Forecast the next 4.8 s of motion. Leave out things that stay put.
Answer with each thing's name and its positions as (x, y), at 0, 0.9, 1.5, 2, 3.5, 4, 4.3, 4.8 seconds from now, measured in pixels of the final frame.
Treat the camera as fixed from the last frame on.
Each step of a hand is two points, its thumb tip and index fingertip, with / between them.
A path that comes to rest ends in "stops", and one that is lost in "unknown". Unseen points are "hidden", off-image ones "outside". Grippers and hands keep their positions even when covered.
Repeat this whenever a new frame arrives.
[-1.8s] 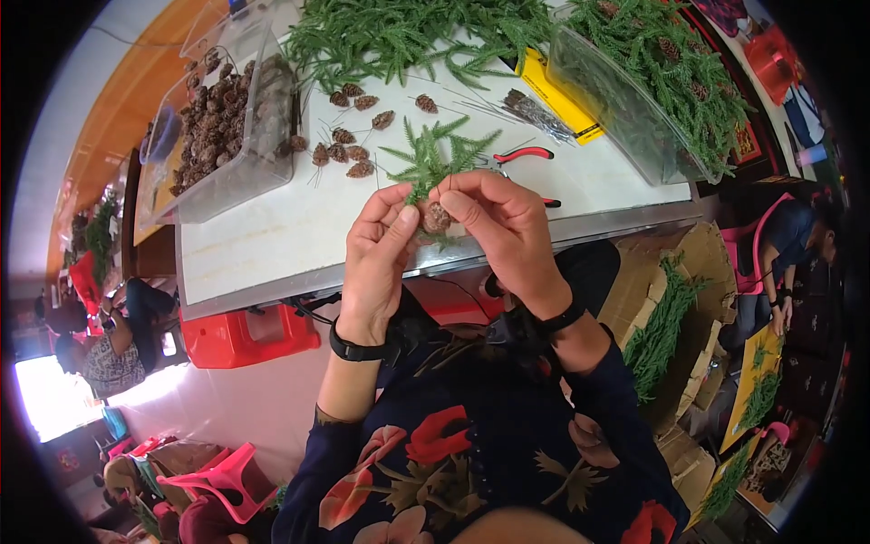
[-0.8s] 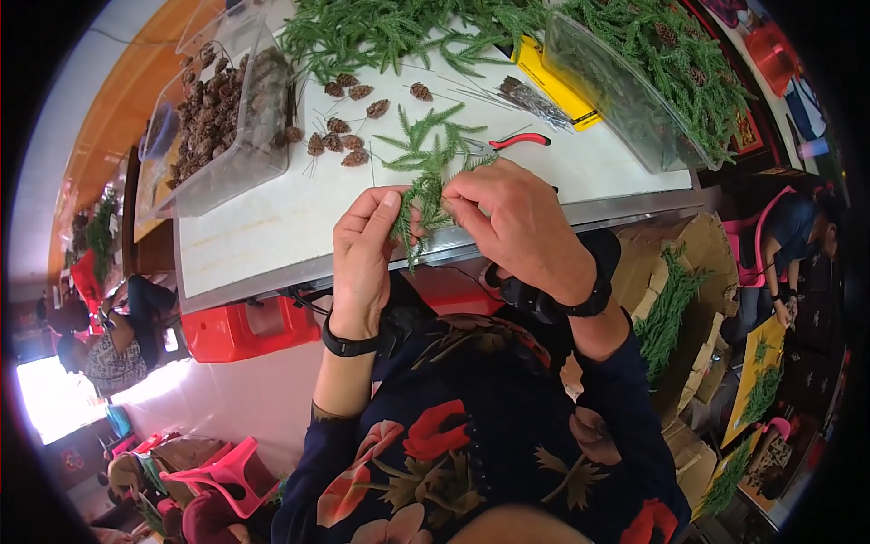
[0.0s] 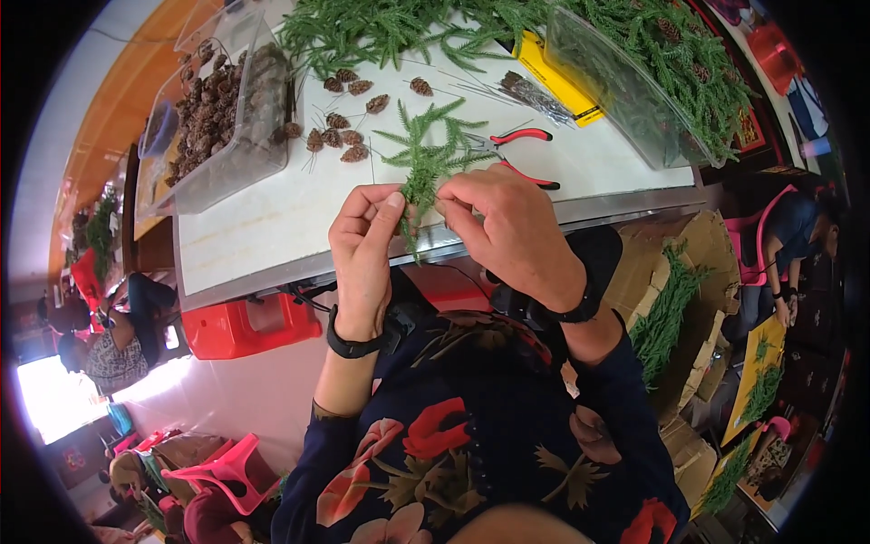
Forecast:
green artificial pine sprig: (420, 190) (421, 194) (409, 178) (412, 186) (429, 212) (417, 211) (433, 239) (437, 239)
left hand: (394, 197)/(402, 190) (397, 202)/(395, 187) (400, 203)/(391, 194) (398, 204)/(396, 198) (413, 231)/(414, 222) (410, 231)/(409, 223) (418, 238)/(420, 232) (413, 236)/(419, 236)
right hand: (448, 206)/(453, 202) (456, 203)/(457, 201) (445, 213)/(449, 211) (439, 209)/(443, 207) (436, 255)/(436, 239) (426, 197)/(427, 187) (426, 222)/(427, 217) (488, 182)/(481, 151)

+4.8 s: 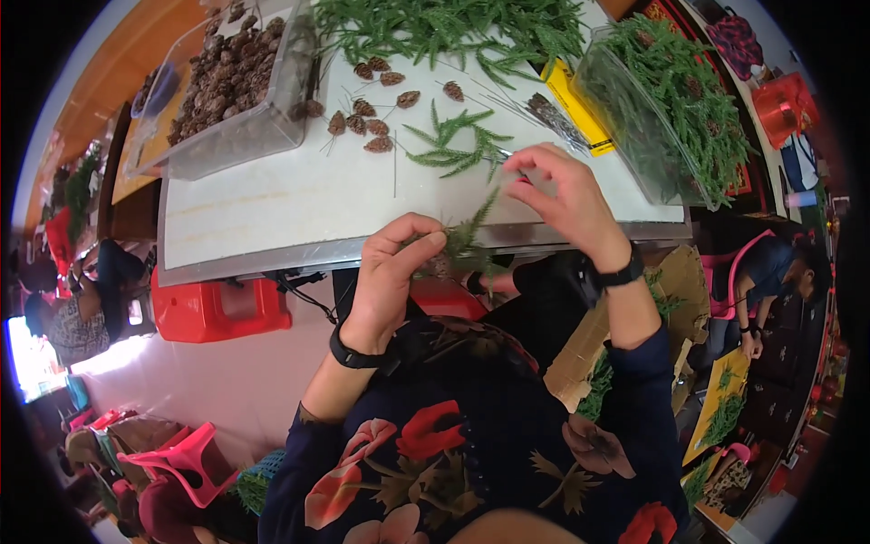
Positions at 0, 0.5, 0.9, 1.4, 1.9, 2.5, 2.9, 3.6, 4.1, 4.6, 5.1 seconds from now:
green artificial pine sprig: (462, 242) (458, 230) (469, 265) (480, 313) (482, 314) (467, 237) (478, 275) (469, 253) (458, 297) (462, 257) (461, 296)
small brown wired pine cone: hidden hidden hidden (439, 307) (445, 308) (440, 290) (437, 280) (427, 282) (420, 283) (422, 286) (425, 288)
red and black needle-nose pliers: (517, 165) (537, 164) (519, 226) (503, 252) (506, 257) (502, 241) (508, 234) (507, 235) (503, 242) (517, 226) (504, 240)
left hand: (440, 236)/(444, 237) (435, 237)/(439, 234) (439, 249)/(449, 243) (443, 275)/(460, 277) (456, 282)/(468, 275) (448, 236)/(446, 230) (451, 250)/(459, 243) (447, 240)/(450, 237) (438, 256)/(449, 252) (448, 236)/(454, 228) (453, 261)/(456, 260)
right hand: (514, 195)/(512, 164) (548, 190)/(548, 159) (542, 229)/(528, 202) (522, 251)/(505, 230) (516, 266)/(511, 239) (507, 264)/(509, 240) (526, 238)/(511, 210) (514, 265)/(512, 229) (523, 246)/(508, 221) (515, 247)/(518, 222) (520, 239)/(505, 215)

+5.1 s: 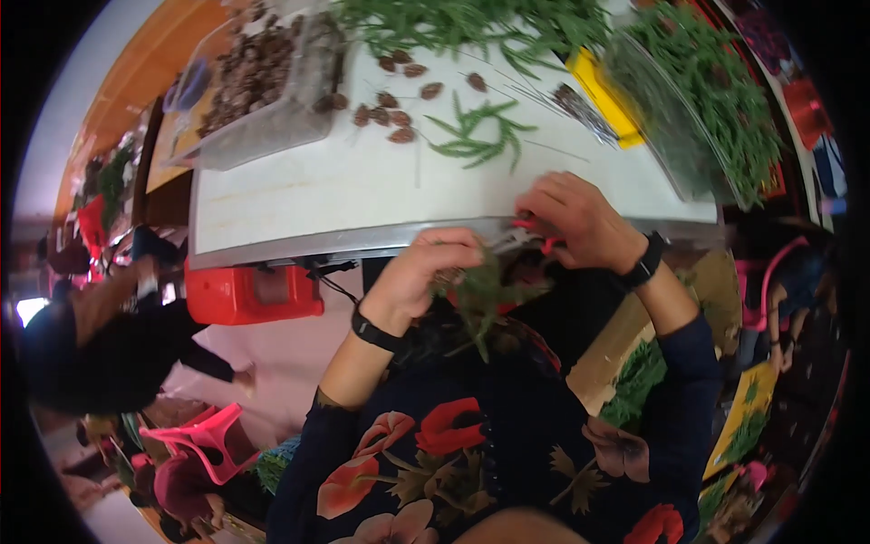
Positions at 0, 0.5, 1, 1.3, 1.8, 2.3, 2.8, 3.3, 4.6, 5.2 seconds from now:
green artificial pine sprig: (480, 291) (496, 253) (498, 242) (500, 241) (473, 225) (468, 226) (467, 229) (480, 246) (447, 213) (457, 232)
small brown wired pine cone: (444, 282) hidden hidden hidden hidden (453, 252) (448, 256) (457, 256) hidden hidden
red and black needle-nose pliers: (526, 235) (536, 228) (535, 226) (533, 215) (519, 224) (510, 227) (507, 235) (519, 223) (498, 219) (496, 232)
left hand: (473, 256)/(477, 255) (484, 235)/(487, 227) (483, 230)/(481, 227) (475, 233)/(487, 221) (459, 225)/(465, 212) (452, 222)/(457, 212) (449, 225)/(454, 215) (453, 230)/(464, 221) (426, 210)/(435, 203) (438, 219)/(447, 215)
right hand: (543, 236)/(527, 210) (543, 238)/(544, 221) (538, 244)/(550, 232) (540, 235)/(549, 219) (525, 249)/(539, 227) (516, 255)/(530, 235) (508, 262)/(512, 247) (532, 245)/(541, 228) (503, 248)/(507, 221) (499, 267)/(501, 257)

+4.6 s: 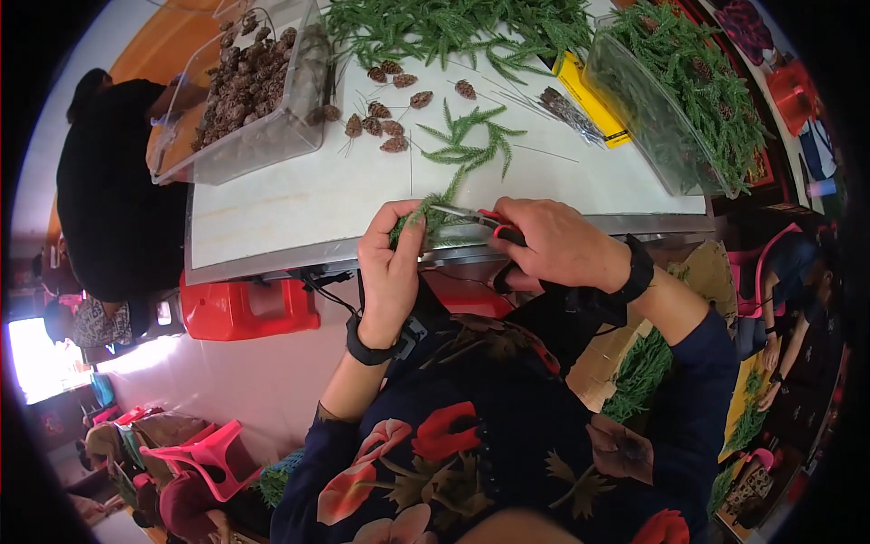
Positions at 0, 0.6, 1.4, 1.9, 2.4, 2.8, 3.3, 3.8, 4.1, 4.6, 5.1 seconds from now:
green artificial pine sprig: (438, 216) (449, 235) (453, 246) (456, 250) (464, 258) (464, 268) (486, 260) (495, 265) (461, 245) (462, 242) (452, 212)
small brown wired pine cone: hidden hidden (427, 259) (427, 261) (429, 268) (429, 270) hidden hidden hidden (454, 254) (451, 231)
red and black needle-nose pliers: (488, 220) (487, 233) (490, 245) (495, 243) (497, 232) (496, 234) (509, 235) (523, 242) (482, 229) (491, 228) (550, 170)
left hand: (417, 214)/(426, 207) (429, 223)/(438, 219) (429, 227)/(441, 226) (424, 226)/(442, 224) (429, 230)/(447, 226) (430, 234)/(450, 226) (466, 239)/(478, 228) (469, 250)/(481, 244) (448, 245)/(452, 240) (444, 246)/(450, 226) (438, 222)/(445, 204)
right hand: (495, 248)/(497, 221) (492, 266)/(493, 257) (489, 274)/(499, 259) (496, 271)/(514, 250) (503, 261)/(511, 235) (510, 261)/(510, 238) (530, 252)/(518, 234) (538, 253)/(530, 238) (500, 246)/(494, 220) (502, 252)/(510, 223) (543, 195)/(560, 167)

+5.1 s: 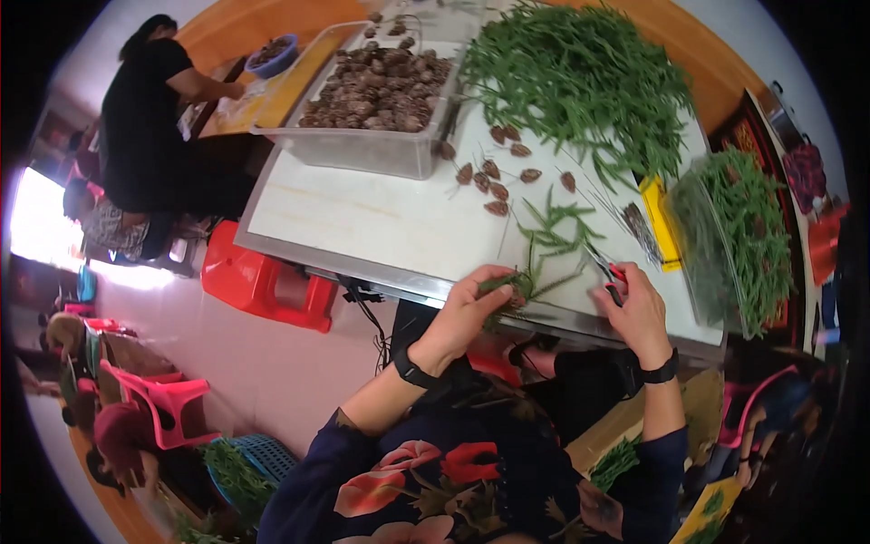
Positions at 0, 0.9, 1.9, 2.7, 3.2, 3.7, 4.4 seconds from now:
green artificial pine sprig: (522, 284) (521, 318) hidden hidden hidden hidden hidden
small brown wired pine cone: (491, 169) (491, 169) (491, 169) (491, 169) (513, 165) (538, 162) (526, 252)
small brown wired pine cone: (530, 175) (530, 175) (530, 175) (530, 175) (519, 167) (568, 181) (568, 181)
left hand: (508, 289)/(516, 274) (519, 328)/(520, 283) (456, 258)/(452, 245) (470, 245)/(465, 227) (514, 168)/(508, 155) (533, 163)/(534, 153) (523, 264)/(520, 241)
right hand: (597, 293)/(617, 273) (529, 309)/(529, 299) (726, 239)/(735, 241) unknown

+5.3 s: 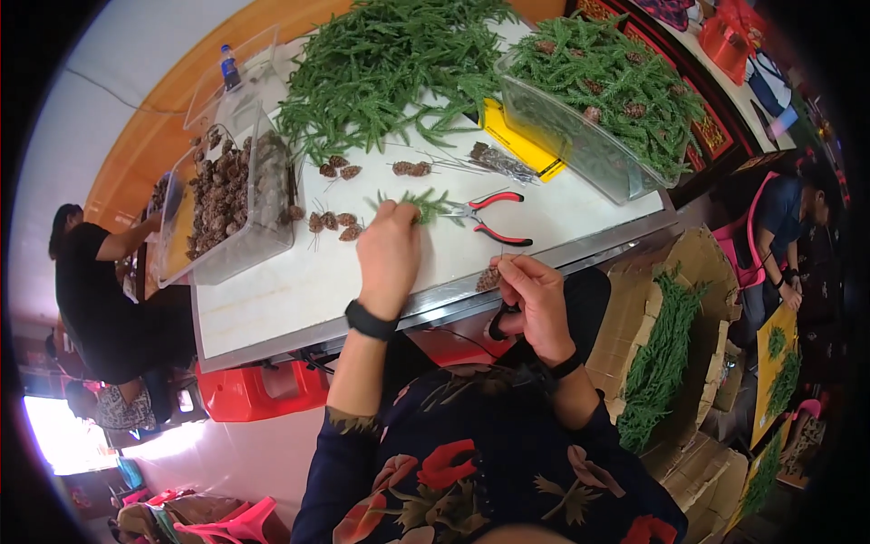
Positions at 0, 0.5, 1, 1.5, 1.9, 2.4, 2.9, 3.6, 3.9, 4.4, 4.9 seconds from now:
green artificial pine sprig: (421, 207) (325, 233) (329, 258) (358, 251) (380, 247) (397, 255) (397, 260) (408, 261) stops
small brown wired pine cone: (489, 277) (441, 297) (361, 312) (382, 304) (400, 298) (409, 289) (418, 279) hidden hidden hidden hidden
left hand: (413, 231)/(409, 217) (333, 276)/(328, 262) (337, 300)/(330, 284) (339, 282)/(346, 266) (354, 276)/(352, 256) (380, 276)/(381, 262) (379, 278)/(385, 263) (407, 284)/(405, 283) (411, 280)/(408, 275) (415, 282)/(411, 278) (407, 282)/(411, 285)
right hand: (503, 263)/(490, 262) (448, 279)/(437, 279) (362, 305)/(354, 295) (389, 316)/(376, 309) (399, 293)/(394, 286) (408, 268)/(409, 264) (409, 287)/(410, 267) (415, 289)/(414, 278) (425, 293)/(429, 284) stops

